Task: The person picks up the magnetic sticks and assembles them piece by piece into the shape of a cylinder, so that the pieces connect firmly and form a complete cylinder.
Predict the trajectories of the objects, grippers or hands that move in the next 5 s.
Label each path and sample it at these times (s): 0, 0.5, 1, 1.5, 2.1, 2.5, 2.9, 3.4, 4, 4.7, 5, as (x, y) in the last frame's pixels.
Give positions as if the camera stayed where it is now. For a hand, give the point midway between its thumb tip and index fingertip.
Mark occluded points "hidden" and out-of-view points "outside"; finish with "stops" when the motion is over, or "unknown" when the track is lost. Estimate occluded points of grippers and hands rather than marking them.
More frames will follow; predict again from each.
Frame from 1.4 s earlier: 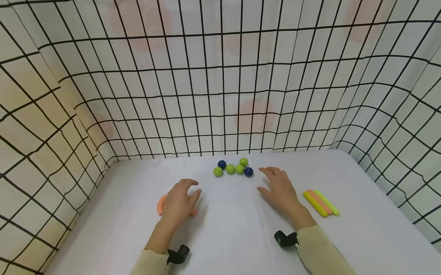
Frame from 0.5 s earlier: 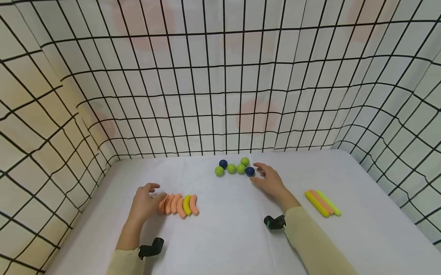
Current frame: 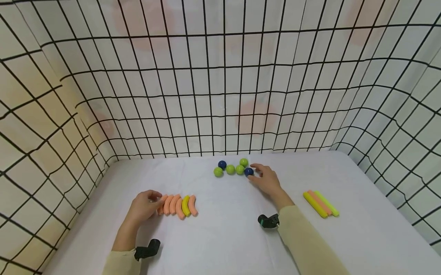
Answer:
dark blue magnetic ball: (249, 172) (249, 172) (250, 174) (253, 178) (256, 181) (255, 185) (252, 186) (249, 188) (245, 189) stops
curved pink magnetic stick: (161, 205) (160, 204) (159, 204) (160, 202) (170, 186) (193, 185) (206, 185) (224, 188) (229, 191) stops
left hand: (166, 198) (166, 201) (165, 201) (166, 198) (178, 184) (201, 183) (214, 183) (231, 186) (236, 190) stops
right hand: (253, 170) (252, 170) (253, 173) (256, 177) (259, 181) (257, 184) (254, 186) (251, 187) (247, 189) stops

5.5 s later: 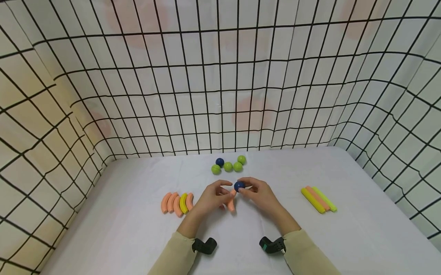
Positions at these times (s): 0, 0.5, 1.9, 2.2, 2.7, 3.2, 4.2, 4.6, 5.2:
dark blue magnetic ball: (239, 186) (232, 181) (226, 181) (229, 184) (232, 189) (234, 191) (238, 192) stops
curved pink magnetic stick: (231, 202) (231, 198) (239, 190) (242, 187) (245, 186) (247, 187) stops
left hand: (236, 188) (233, 182) (228, 180) (230, 184) (235, 189) (236, 191) (227, 185) (214, 188) (188, 183)
right hand: (241, 185) (240, 187) (244, 188) (249, 182) (252, 176) (250, 177) (253, 178) stops

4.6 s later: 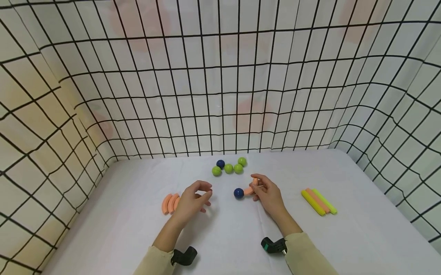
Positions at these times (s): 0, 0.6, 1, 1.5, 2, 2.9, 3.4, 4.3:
curved pink magnetic stick: (165, 204) (165, 204) (165, 204) (165, 204) (165, 204) (164, 203) (162, 201) (167, 191)
left hand: (215, 189) (189, 185) (177, 186) (170, 193) (171, 197) (172, 196) (170, 195) (172, 187)

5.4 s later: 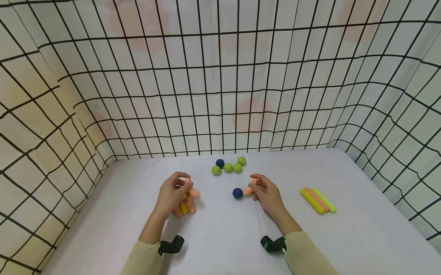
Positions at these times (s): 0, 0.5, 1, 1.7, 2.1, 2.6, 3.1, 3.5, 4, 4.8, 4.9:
dark blue magnetic ball: (238, 193) (238, 193) (237, 194) (237, 194) (237, 194) (237, 194) (241, 194) (243, 195) (246, 195) stops
curved pink magnetic stick: (250, 189) (250, 189) (250, 189) (250, 189) (250, 189) (250, 188) (252, 187) (253, 184) (252, 181) stops
curved pink magnetic stick: (190, 189) (205, 190) (214, 190) (220, 192) (222, 192) (223, 194) (225, 196) (230, 199) (233, 202) (237, 205) (238, 204)
left hand: (195, 180) (208, 180) (217, 181) (220, 185) (221, 186) (222, 187) (225, 191) (229, 194) (231, 198) (236, 204) (236, 204)

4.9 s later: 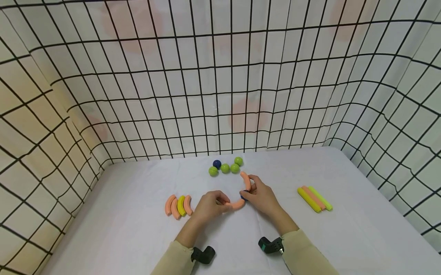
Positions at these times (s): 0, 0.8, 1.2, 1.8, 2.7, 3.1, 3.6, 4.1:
curved pink magnetic stick: (247, 180) (243, 182) (243, 183) (240, 183) stops
left hand: (233, 205) (235, 206) (232, 203) (227, 192) (218, 170) (218, 171) (218, 175) (221, 177)

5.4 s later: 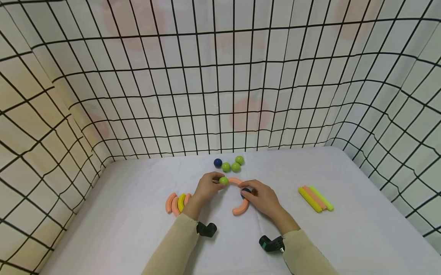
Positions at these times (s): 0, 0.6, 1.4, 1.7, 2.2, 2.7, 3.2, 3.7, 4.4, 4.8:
left hand: (229, 180) (228, 180) (227, 184) (226, 185) (226, 184) (225, 181) (221, 172) (222, 162) stops

